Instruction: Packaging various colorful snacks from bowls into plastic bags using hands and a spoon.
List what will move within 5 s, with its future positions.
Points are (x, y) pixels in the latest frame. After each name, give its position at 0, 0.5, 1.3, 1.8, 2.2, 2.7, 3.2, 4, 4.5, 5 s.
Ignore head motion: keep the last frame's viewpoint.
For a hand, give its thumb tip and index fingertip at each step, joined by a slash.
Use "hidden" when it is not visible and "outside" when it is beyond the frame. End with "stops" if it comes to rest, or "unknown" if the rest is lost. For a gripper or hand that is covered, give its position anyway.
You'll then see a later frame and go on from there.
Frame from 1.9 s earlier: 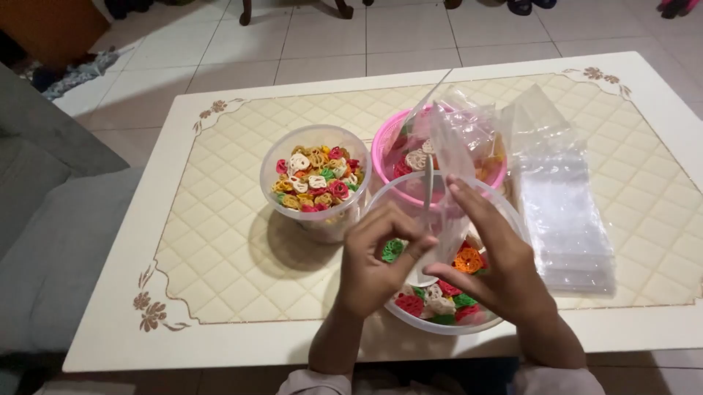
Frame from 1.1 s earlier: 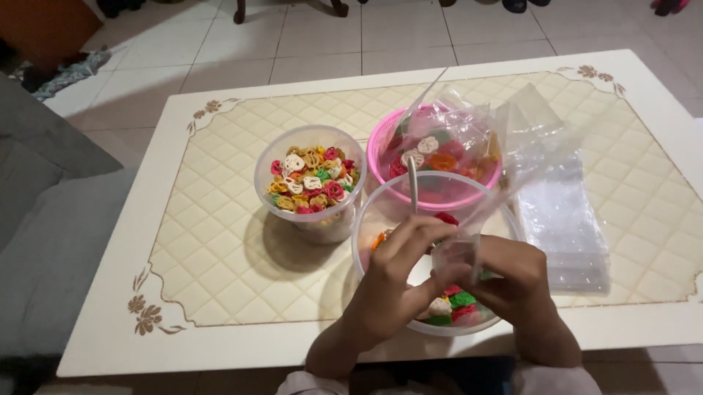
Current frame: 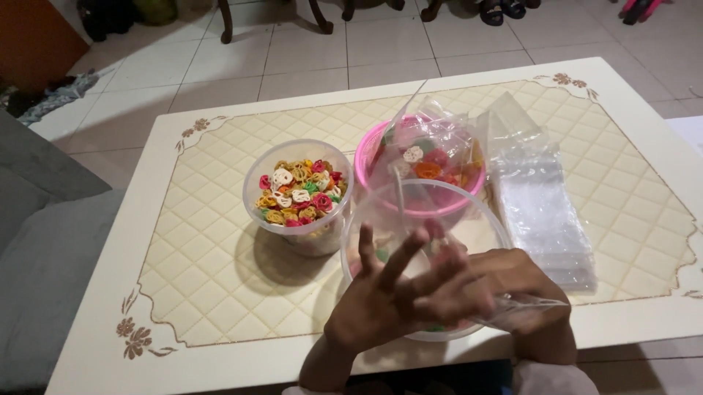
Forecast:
clear plastic zip bag: (439, 258) (404, 248) (391, 233) (379, 236) (380, 238) (366, 232) (363, 230) (333, 221) (350, 214) (352, 219)
white plastic spoon: (401, 206) (401, 206) (401, 206) (401, 206) (401, 206) (401, 206) (401, 206) (401, 206) (398, 245) (396, 255)
left hand: (462, 308)/(480, 302) (458, 291)/(448, 235) (434, 271)/(416, 207) (452, 259)/(439, 232) (450, 263)/(455, 252) (442, 269)/(393, 209) (440, 263)/(393, 203) (400, 242)/(364, 184) (425, 219)/(395, 162) (434, 229)/(387, 161)
right hand: (507, 311)/(448, 305) (467, 270)/(446, 262) (499, 269)/(477, 245) (437, 277)/(427, 260) (480, 264)/(433, 223) (435, 266)/(432, 253) (435, 267)/(413, 249) (448, 246)/(420, 226) (402, 240)/(390, 210) (414, 225)/(396, 215)

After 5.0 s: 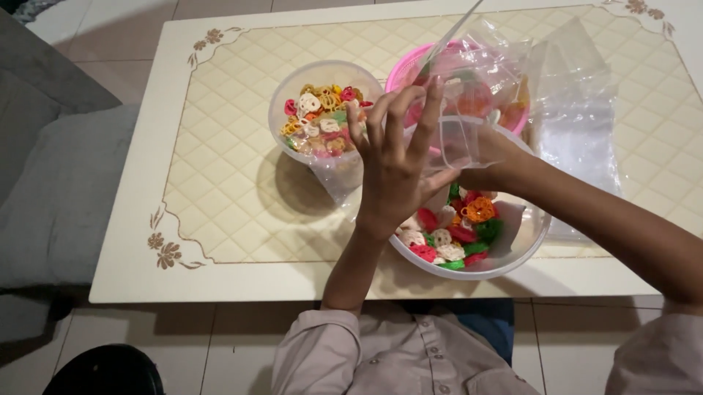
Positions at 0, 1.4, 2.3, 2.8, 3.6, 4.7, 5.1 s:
clear plastic zip bag: (384, 151) (369, 167) (348, 200) (375, 169) (377, 160) (374, 163) (377, 166)
white plastic spoon: (439, 192) (515, 130) (442, 202) (489, 184) (501, 134) (491, 192) (513, 195)
left hand: (467, 169)/(434, 88) (447, 196)/(409, 103) (390, 284)/(303, 153) (424, 200)/(354, 109) (432, 182)/(365, 93) (422, 187)/(357, 99) (431, 193)/(373, 99)
right hand: (443, 163)/(426, 151) (544, 127)/(539, 126) (448, 196)/(470, 200) (501, 172)/(503, 176) (523, 122)/(539, 130) (505, 178)/(540, 187) (525, 183)/(536, 194)

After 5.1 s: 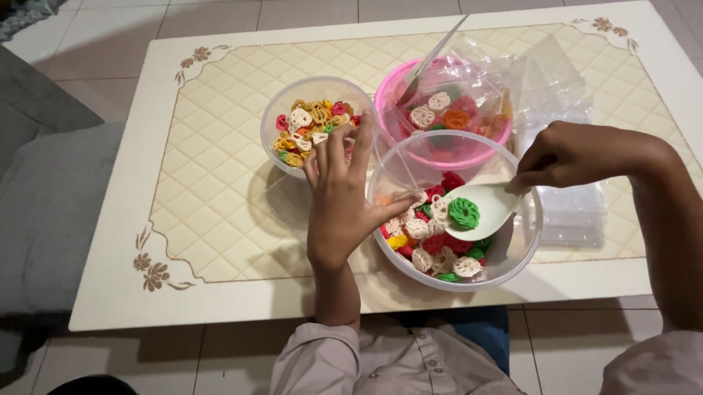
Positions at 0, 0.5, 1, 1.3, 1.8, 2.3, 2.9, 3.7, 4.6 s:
white plastic spoon: (509, 195) (534, 176) (493, 109) (457, 179) (447, 209) (472, 189) (480, 181) (494, 181) (518, 137)
left hand: (424, 199)/(366, 110) (427, 205)/(377, 115) (427, 191)/(362, 100) (423, 216)/(368, 115) (426, 221)/(394, 127) (420, 215)/(379, 121) (417, 216)/(379, 126) (414, 214)/(375, 125) (423, 207)/(376, 118)
right hand: (513, 188)/(524, 198) (550, 168)/(541, 175) (524, 114)/(513, 108) (481, 165)/(485, 183) (453, 200)/(486, 202) (477, 188)/(476, 199) (492, 177)/(483, 183) (506, 173)/(498, 182) (545, 130)/(542, 148)

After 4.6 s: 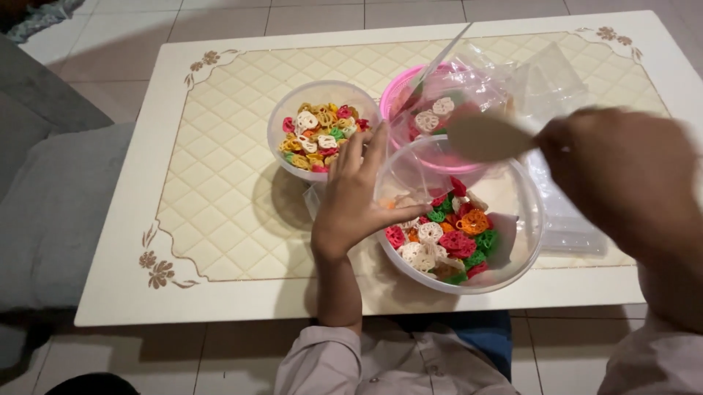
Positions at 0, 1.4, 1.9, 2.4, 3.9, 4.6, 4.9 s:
white plastic spoon: (525, 140) (498, 193) (495, 181) (551, 129) (478, 201) (496, 131) (494, 168)
right hand: (552, 133)/(549, 152) (510, 188)/(509, 197) (503, 179)/(494, 183) (574, 126)/(576, 122) (482, 193)/(517, 194) (521, 140)/(511, 130) (522, 163)/(521, 174)

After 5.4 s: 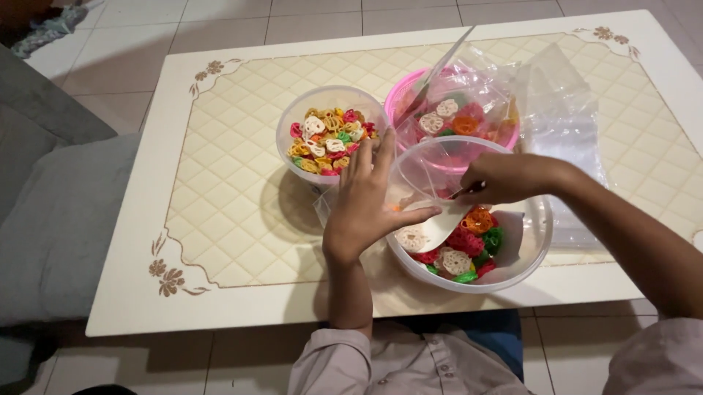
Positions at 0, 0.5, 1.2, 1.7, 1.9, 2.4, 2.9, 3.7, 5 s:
white plastic spoon: (454, 212) (512, 165) (496, 155) (452, 199) (458, 198) (457, 229) (471, 201) (526, 155) (483, 196)
right hand: (461, 202)/(488, 205) (532, 162)/(527, 167) (507, 153)/(520, 167) (471, 182)/(478, 198) (480, 185)/(476, 194) (456, 221)/(481, 217) (476, 193)/(476, 201) (541, 152)/(535, 157) (487, 189)/(502, 201)

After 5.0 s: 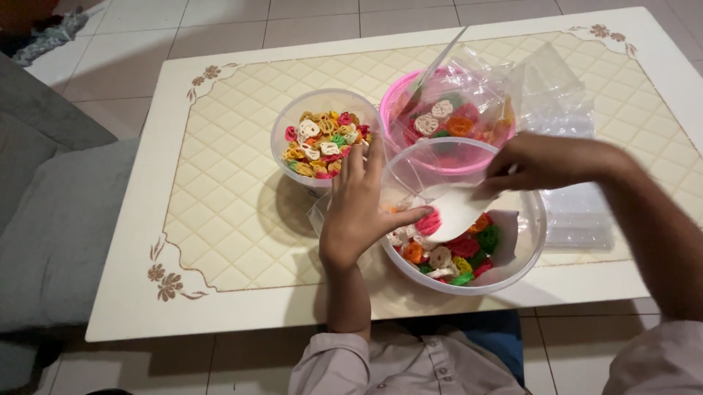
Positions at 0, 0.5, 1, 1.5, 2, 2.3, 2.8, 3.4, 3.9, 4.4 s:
clear plastic zip bag: (383, 187) (383, 185) (382, 185) (383, 186) (380, 185) (384, 185) (393, 193) (458, 144) (462, 136) (481, 126)
white plastic spoon: (479, 199) (496, 137) (507, 117) (443, 220) (473, 189) (545, 123) (479, 196) (491, 197) (501, 198) (501, 198)
left hand: (432, 214)/(374, 128) (431, 214)/(375, 130) (431, 215)/(375, 126) (430, 211)/(376, 129) (430, 211)/(373, 126) (432, 213)/(379, 128) (438, 221)/(349, 135) (432, 198)/(417, 136) (454, 203)/(443, 146) (461, 205)/(454, 162)
right hand: (483, 191)/(498, 203) (511, 139)/(514, 143) (530, 128)/(517, 117) (448, 213)/(448, 221) (481, 185)/(474, 190) (564, 123)/(565, 119) (483, 217)/(471, 188) (466, 181)/(460, 135) (458, 205)/(465, 163) (466, 212)/(457, 180)

